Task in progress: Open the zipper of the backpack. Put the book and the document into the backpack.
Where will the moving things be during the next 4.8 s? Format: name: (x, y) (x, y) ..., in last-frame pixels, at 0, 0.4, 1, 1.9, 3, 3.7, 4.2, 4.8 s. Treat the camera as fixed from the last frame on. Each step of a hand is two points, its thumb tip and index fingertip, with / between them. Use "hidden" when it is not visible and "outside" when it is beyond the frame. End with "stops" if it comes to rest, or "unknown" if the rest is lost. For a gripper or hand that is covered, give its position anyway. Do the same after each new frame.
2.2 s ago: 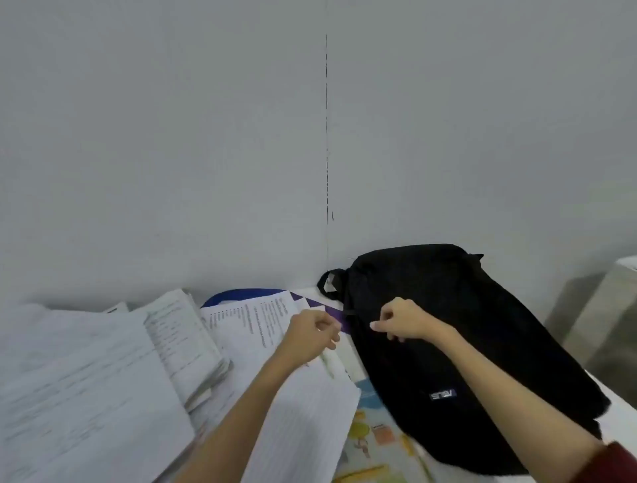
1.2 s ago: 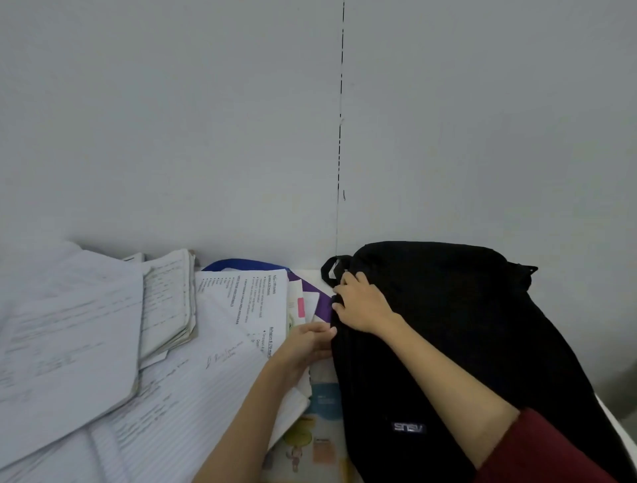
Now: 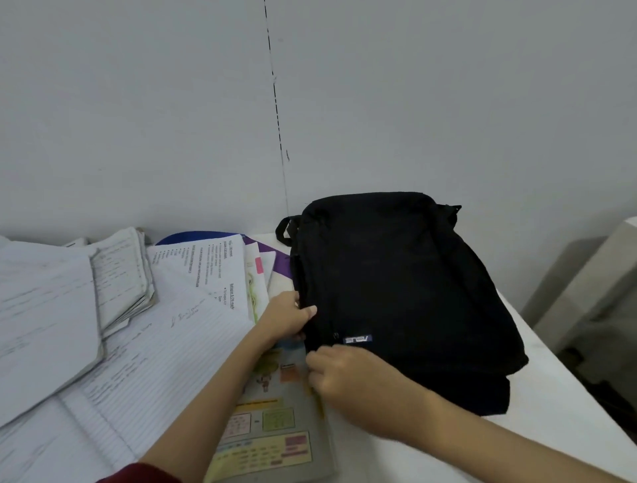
black ASUS backpack: (398, 294) (404, 301) (400, 305) (398, 306) (407, 271) (420, 306) (112, 315) (112, 315)
left hand: (315, 301)/(308, 303) (344, 308)/(340, 271) (378, 362)/(365, 363) (452, 333)/(447, 326) (460, 169)/(445, 185) (398, 310)/(401, 305) (27, 368)/(26, 353) outside
right hand: (331, 413)/(328, 411) (397, 395)/(397, 399) (499, 378)/(484, 373) (539, 329)/(533, 332) (477, 212)/(473, 217) (426, 291)/(405, 300) (153, 324)/(146, 329) outside

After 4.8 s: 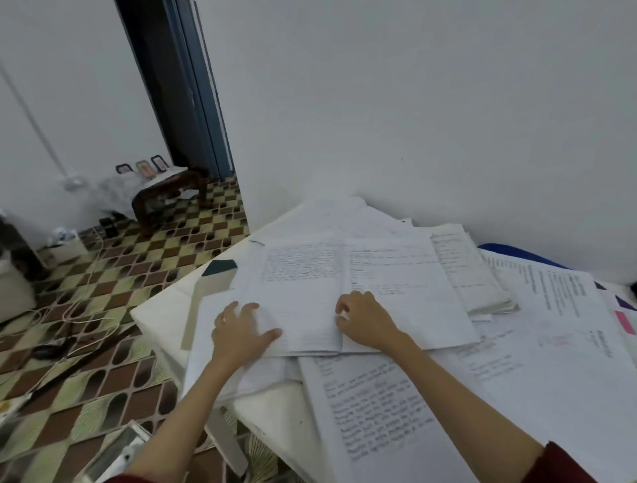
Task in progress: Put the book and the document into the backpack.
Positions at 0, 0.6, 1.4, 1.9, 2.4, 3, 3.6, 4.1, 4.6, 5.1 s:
blue-teal Buku Nota notebook with filled label: (343, 294) (347, 295) (390, 264) (404, 292) (457, 200) (440, 220) (472, 217) outside hidden outside
left hand: (279, 327)/(255, 304) (251, 298)/(241, 302) (364, 263)/(369, 269) (366, 289)/(358, 287) (397, 212)/(400, 200) (409, 234)/(408, 233) (431, 227)/(428, 226) outside outside outside
right hand: (337, 313)/(338, 311) (336, 311)/(341, 312) (427, 233)/(390, 244) (439, 298)/(460, 300) (500, 205)/(520, 215) (475, 239)/(496, 235) (515, 231)/(523, 236) outside unknown

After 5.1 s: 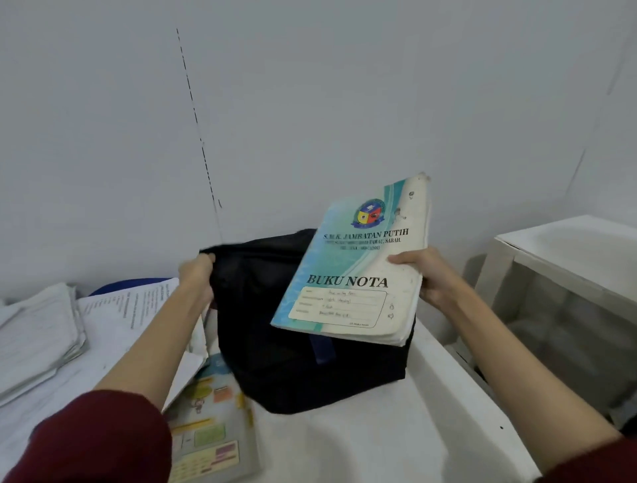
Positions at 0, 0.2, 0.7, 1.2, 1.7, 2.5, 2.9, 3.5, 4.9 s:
black ASUS backpack: (284, 334) (297, 309) (298, 315) (307, 319) (310, 305) (315, 311) (127, 297) stops
blue-teal Buku Nota notebook with filled label: (358, 264) (367, 274) (332, 303) (326, 304) (316, 299) (295, 321) hidden hidden hidden
left hand: (216, 262)/(218, 258) (246, 208)/(241, 224) (285, 210)/(273, 218) (291, 207)/(277, 216) (298, 194)/(282, 200) (289, 260)/(286, 259) (157, 341)/(163, 344) outside outside
right hand: (387, 264)/(381, 246) (380, 282)/(377, 266) (398, 289)/(387, 306) (375, 318)/(369, 306) (323, 307)/(320, 316) (326, 280)/(331, 301) (206, 330)/(215, 338) outside outside

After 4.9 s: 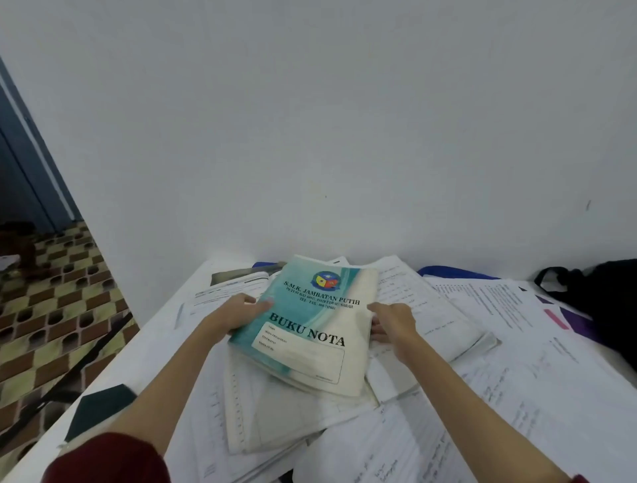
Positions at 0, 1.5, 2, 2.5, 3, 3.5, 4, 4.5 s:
black ASUS backpack: (609, 304) (609, 304) (609, 304) (609, 304) (609, 304) (609, 304) outside outside
teal Buku Nota notebook with blank label: (309, 321) (391, 247) (391, 248) (392, 249) (569, 267) outside outside outside
left hand: (275, 302)/(264, 311) (358, 271)/(357, 266) (355, 251)/(353, 241) (362, 275)/(360, 267) (497, 249)/(497, 243) outside outside outside
right hand: (368, 308)/(371, 315) (435, 257)/(435, 250) (438, 238)/(444, 229) (453, 243)/(447, 242) (608, 273)/(579, 253) outside outside outside

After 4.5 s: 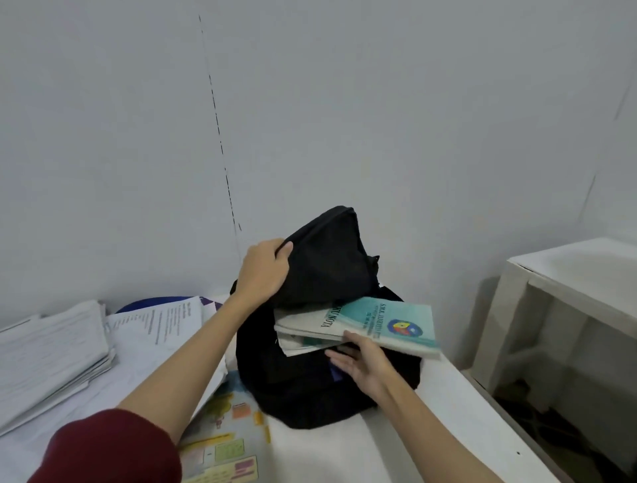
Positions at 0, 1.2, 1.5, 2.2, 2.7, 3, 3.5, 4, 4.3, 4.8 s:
black ASUS backpack: (323, 319) (318, 331) (318, 313) (297, 291) (302, 299) (312, 318) (74, 337) stops
teal Buku Nota notebook with blank label: (358, 324) (338, 326) (330, 322) (315, 316) (318, 316) (318, 316) hidden hidden hidden hidden
thick green Buku Nota notebook: (48, 359) (48, 359) (48, 359) (48, 359) (48, 359) (48, 359) (48, 359) (48, 359) outside outside
left hand: (286, 239)/(282, 262) (300, 226)/(294, 246) (295, 218)/(292, 237) (299, 205)/(299, 221) (298, 213)/(301, 226) (286, 291)/(295, 288) (9, 373)/(27, 369) outside outside outside
right hand: (341, 337)/(338, 337) (381, 347)/(379, 334) (335, 340)/(348, 325) (314, 335)/(319, 317) (320, 327)/(332, 337) (309, 294)/(313, 304) (115, 373)/(128, 387) outside outside outside

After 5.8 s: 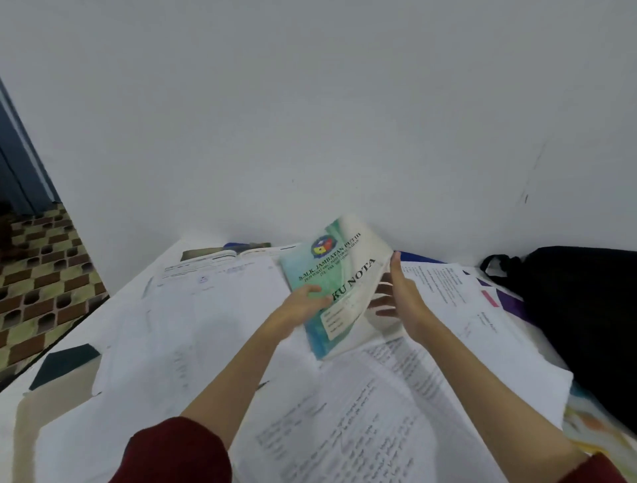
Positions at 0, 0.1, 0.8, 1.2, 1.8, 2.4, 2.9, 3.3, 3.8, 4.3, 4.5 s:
black ASUS backpack: (582, 324) (582, 324) (582, 324) (582, 324) (582, 324) (582, 324) (582, 324) (582, 324) outside outside outside
thick green Buku Nota notebook: (336, 284) (340, 292) (375, 234) (466, 238) (443, 254) (435, 251) (501, 284) outside outside outside outside
left hand: (333, 295)/(324, 291) (329, 301)/(311, 287) (350, 237)/(342, 217) (444, 250)/(428, 235) (470, 260)/(438, 254) (449, 269)/(427, 272) (530, 293)/(507, 292) outside/(624, 371) (634, 337)/outside outside outside
right hand: (392, 253)/(362, 281) (406, 253)/(389, 280) (417, 262)/(429, 263) (517, 255)/(520, 241) (522, 261)/(519, 253) (537, 247)/(525, 251) (619, 298)/(598, 280) outside outside outside outside

